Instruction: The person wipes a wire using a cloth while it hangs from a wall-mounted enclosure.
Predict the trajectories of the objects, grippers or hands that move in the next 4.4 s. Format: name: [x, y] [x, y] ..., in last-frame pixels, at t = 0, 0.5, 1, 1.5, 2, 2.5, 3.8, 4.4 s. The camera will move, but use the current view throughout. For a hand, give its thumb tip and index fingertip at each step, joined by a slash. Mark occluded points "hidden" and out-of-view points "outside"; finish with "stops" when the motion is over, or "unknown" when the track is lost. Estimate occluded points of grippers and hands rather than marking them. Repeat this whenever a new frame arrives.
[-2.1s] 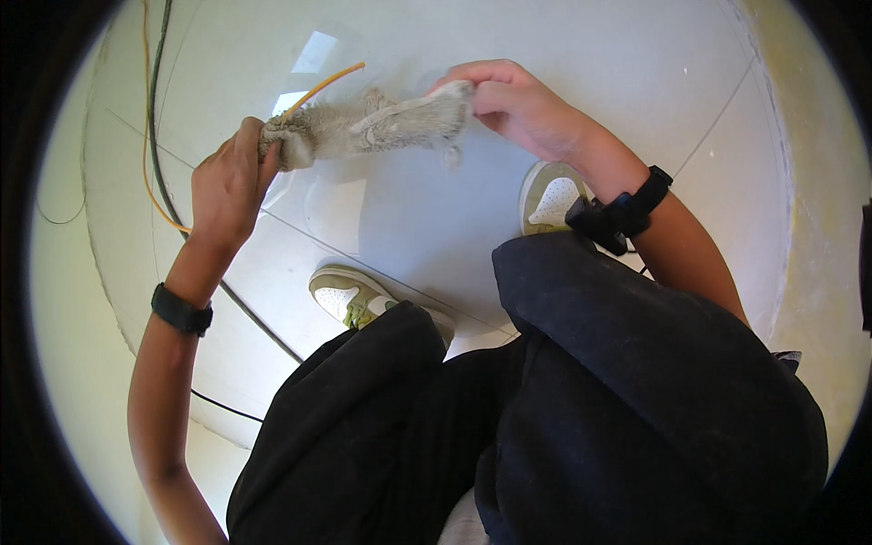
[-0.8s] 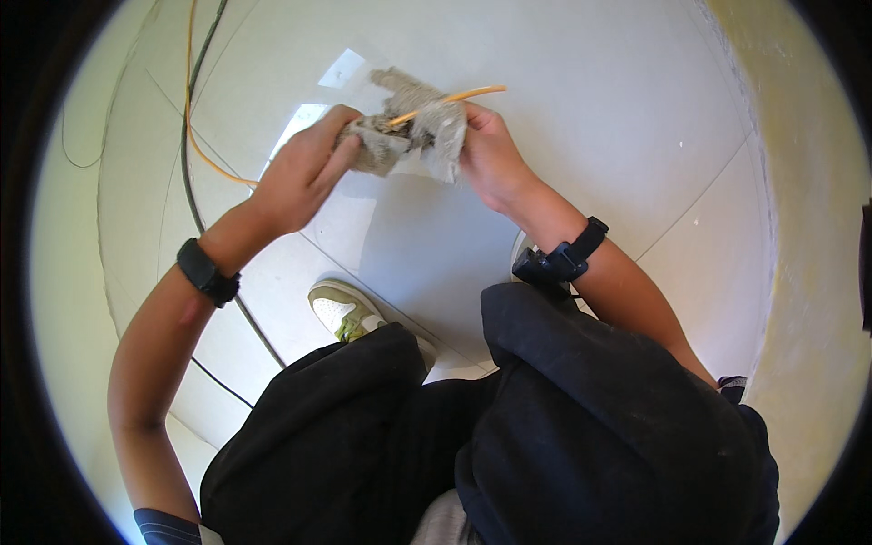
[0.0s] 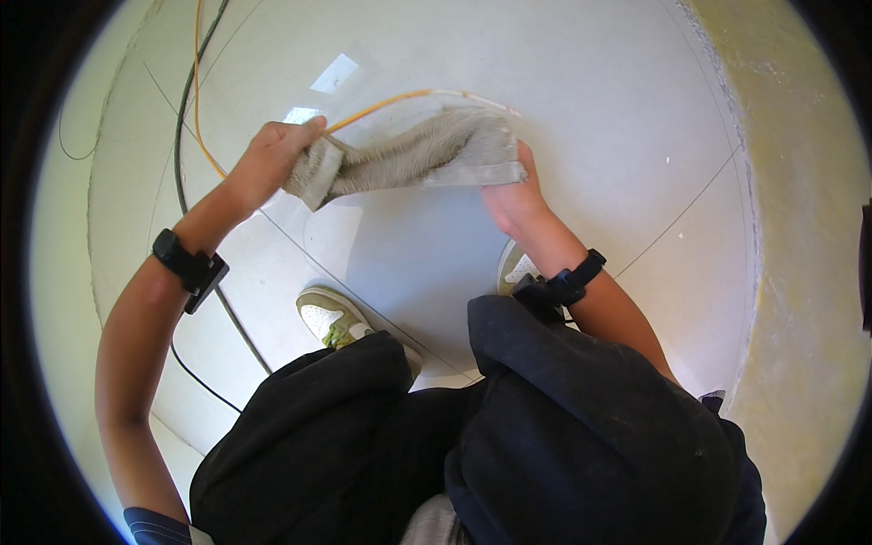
frayed grey-beige cloth: [406, 155] [327, 156] [330, 134] [350, 132] [355, 137] [378, 132] [374, 196] [376, 184]
orange wire: [335, 127] [313, 125] [315, 90] [311, 88] [304, 95] [341, 126] [369, 173] [362, 162]
left hand: [324, 119]/[323, 164] [300, 119]/[306, 165] [300, 89]/[328, 124] [301, 91]/[316, 131] [294, 98]/[303, 143] [322, 143]/[291, 176] [356, 185]/[334, 185] [351, 172]/[331, 155]
right hand: [479, 134]/[462, 124] [456, 156]/[444, 171] [408, 122]/[393, 140] [426, 120]/[413, 119] [433, 155]/[435, 101] [436, 112]/[434, 76] [443, 171]/[438, 168] [444, 174]/[445, 175]

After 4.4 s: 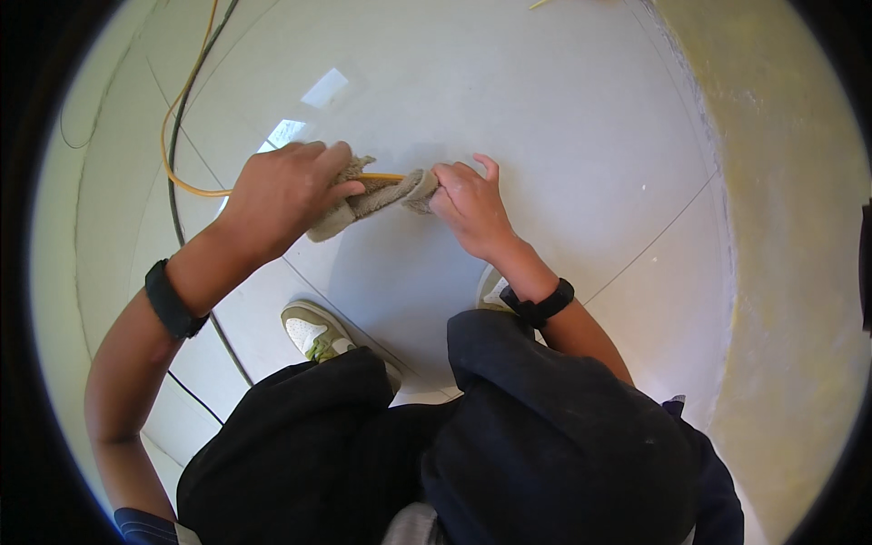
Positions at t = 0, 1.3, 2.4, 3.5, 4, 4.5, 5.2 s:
frayed grey-beige cloth: [377, 198] [356, 192] [336, 203] [347, 187] [338, 164] [325, 166] [317, 195]
orange wire: [365, 176] [316, 153] [195, 235] [288, 130] [273, 107] [258, 106] [256, 139]
left hand: [358, 185]/[339, 167] [302, 144]/[313, 182] [325, 174]/[331, 185] [261, 185]/[272, 173] [252, 125]/[283, 120] [306, 127]/[308, 136] [296, 136]/[319, 168]
right hand: [440, 192]/[440, 192] [432, 200]/[431, 187] [374, 183]/[366, 169] [443, 151]/[422, 146] [421, 173]/[395, 169] [374, 190]/[371, 185] [352, 193]/[370, 202]

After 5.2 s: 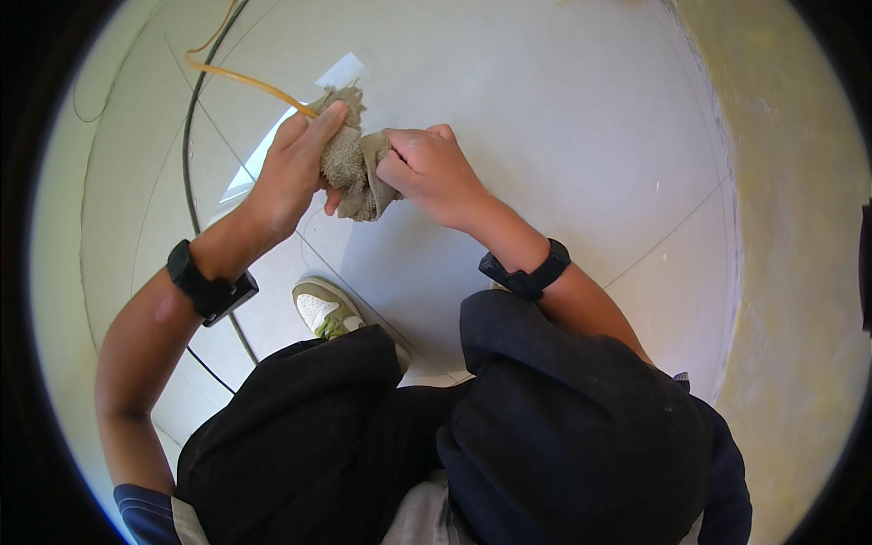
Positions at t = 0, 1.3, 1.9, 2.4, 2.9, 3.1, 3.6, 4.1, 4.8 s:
frayed grey-beige cloth: [354, 161] [339, 185] [338, 181] [328, 181] [325, 188] [334, 200] [356, 199] [329, 180] [328, 174]
orange wire: [297, 105] [257, 162] [282, 160] [257, 168] [234, 170] [238, 183] [301, 186] [281, 167] [218, 173]
left hand: [341, 103]/[358, 136] [287, 137]/[320, 155] [310, 143]/[335, 158] [278, 148]/[307, 156] [261, 154]/[285, 165] [256, 164]/[280, 177] [325, 178]/[344, 185] [308, 150]/[322, 168] [237, 157]/[243, 178]
right hand: [387, 162]/[402, 172] [429, 183]/[428, 180] [388, 179]/[396, 185] [381, 175]/[391, 178] [416, 186]/[420, 188] [428, 192]/[419, 180] [410, 208]/[397, 210] [362, 188]/[371, 197] [440, 202]/[451, 216]

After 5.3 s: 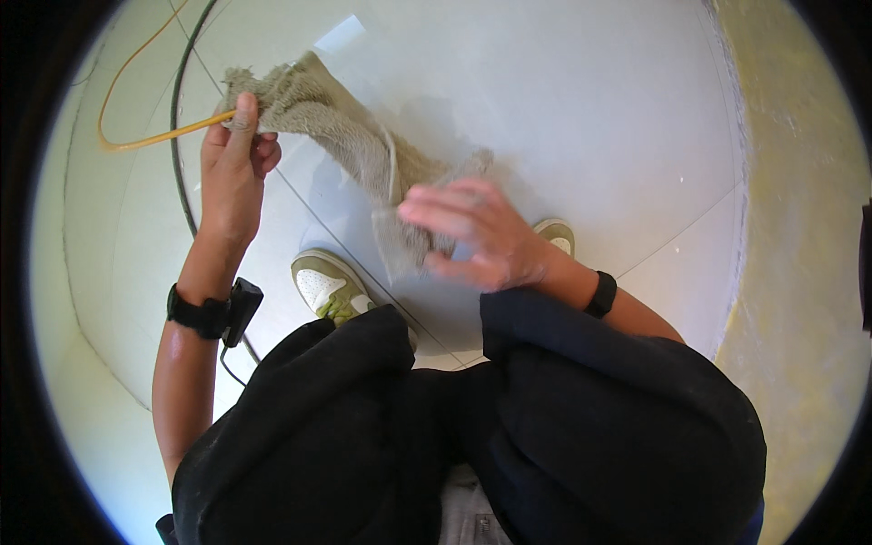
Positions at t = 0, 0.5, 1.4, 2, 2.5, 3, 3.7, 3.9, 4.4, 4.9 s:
frayed grey-beige cloth: [357, 147] [349, 114] [343, 174] [352, 212] [333, 163] [350, 134] [348, 90] [351, 93] [371, 133] [402, 115]
orange wire: [218, 119] [250, 108] [267, 124] [279, 128] [230, 133] [269, 73] [236, 76] [224, 106] [266, 122] [243, 113]
left hand: [245, 98]/[259, 116] [283, 99]/[304, 90] [305, 113]/[316, 122] [321, 135]/[319, 175] [262, 97]/[293, 126] [238, 75]/[274, 71] [212, 83]/[245, 80] [239, 77]/[273, 80] [292, 91]/[327, 106] [274, 91]/[290, 102]
right hand: [439, 256]/[435, 245] [359, 135]/[375, 112] [383, 235]/[363, 241] [421, 260]/[399, 269] [359, 271]/[359, 234] [407, 210]/[432, 179] [469, 86]/[482, 73] [472, 92]/[486, 72] [408, 107]/[401, 80] [511, 85]/[491, 79]

